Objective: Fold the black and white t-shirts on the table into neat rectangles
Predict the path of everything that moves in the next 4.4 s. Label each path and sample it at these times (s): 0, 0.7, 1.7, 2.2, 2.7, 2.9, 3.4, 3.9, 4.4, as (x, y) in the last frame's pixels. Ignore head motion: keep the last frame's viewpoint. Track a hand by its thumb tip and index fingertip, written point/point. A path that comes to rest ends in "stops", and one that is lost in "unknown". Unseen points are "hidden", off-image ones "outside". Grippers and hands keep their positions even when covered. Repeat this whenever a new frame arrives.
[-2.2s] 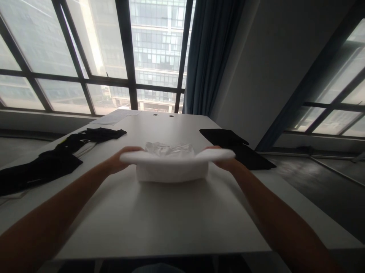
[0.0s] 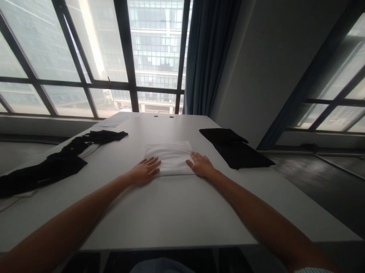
folded white t-shirt: (168, 158) (168, 158) (168, 158) (169, 158) (180, 143) (188, 131) (216, 119) (220, 131) (220, 131)
left hand: (159, 170)/(161, 162) (158, 150)/(152, 145) (144, 160)/(145, 156) (145, 161)/(144, 156) (145, 163)/(144, 156) (145, 164)/(143, 157) (144, 166)/(145, 159) (145, 163)/(144, 157) (130, 148)/(125, 142)
right hand: (187, 160)/(190, 154) (177, 149)/(181, 144) (188, 148)/(192, 148) (190, 151)/(189, 153) (197, 129)/(196, 129) (201, 118)/(200, 118) (231, 106)/(236, 103) unknown

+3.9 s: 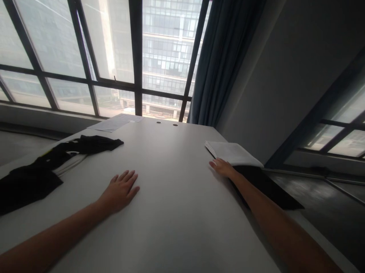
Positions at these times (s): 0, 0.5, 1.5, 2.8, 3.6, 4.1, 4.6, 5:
black printed t-shirt: (46, 164) (46, 164) (61, 165) (167, 180) (167, 180) (170, 181) (169, 182) (165, 185)
left hand: (138, 187)/(138, 175) (123, 162)/(118, 154) (142, 152)/(142, 151) (105, 155)/(95, 152) (145, 194)/(148, 186) (115, 157)/(119, 160) (106, 154)/(111, 155) (120, 183)/(123, 167)

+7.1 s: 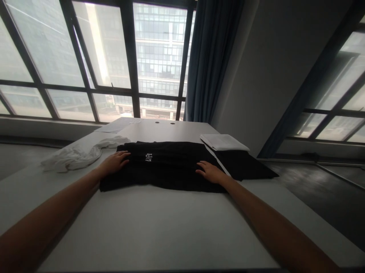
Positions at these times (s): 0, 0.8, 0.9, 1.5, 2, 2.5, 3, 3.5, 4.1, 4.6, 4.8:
left hand: (130, 160)/(130, 153) (119, 178)/(120, 175) (124, 178)/(125, 174) (121, 168)/(115, 166) (114, 189)/(124, 181) (115, 172)/(112, 173) (100, 200)/(101, 197) (107, 208)/(119, 194) (113, 186)/(114, 186) unknown
right hand: (196, 170)/(197, 163) (228, 179)/(216, 170) unknown

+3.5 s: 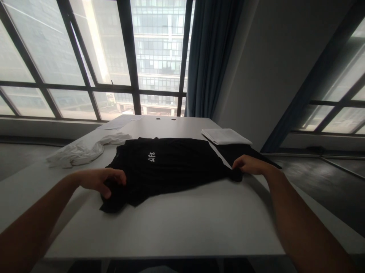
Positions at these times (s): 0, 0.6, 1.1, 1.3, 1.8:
black printed t-shirt: (168, 165) (169, 166) (167, 158) (168, 159) (169, 160)
left hand: (111, 200)/(123, 187) (116, 180)/(117, 180) unknown
right hand: (239, 172)/(233, 172) (226, 163)/(223, 163) (223, 162)/(220, 161) (222, 162)/(220, 160) (218, 166)/(216, 156)

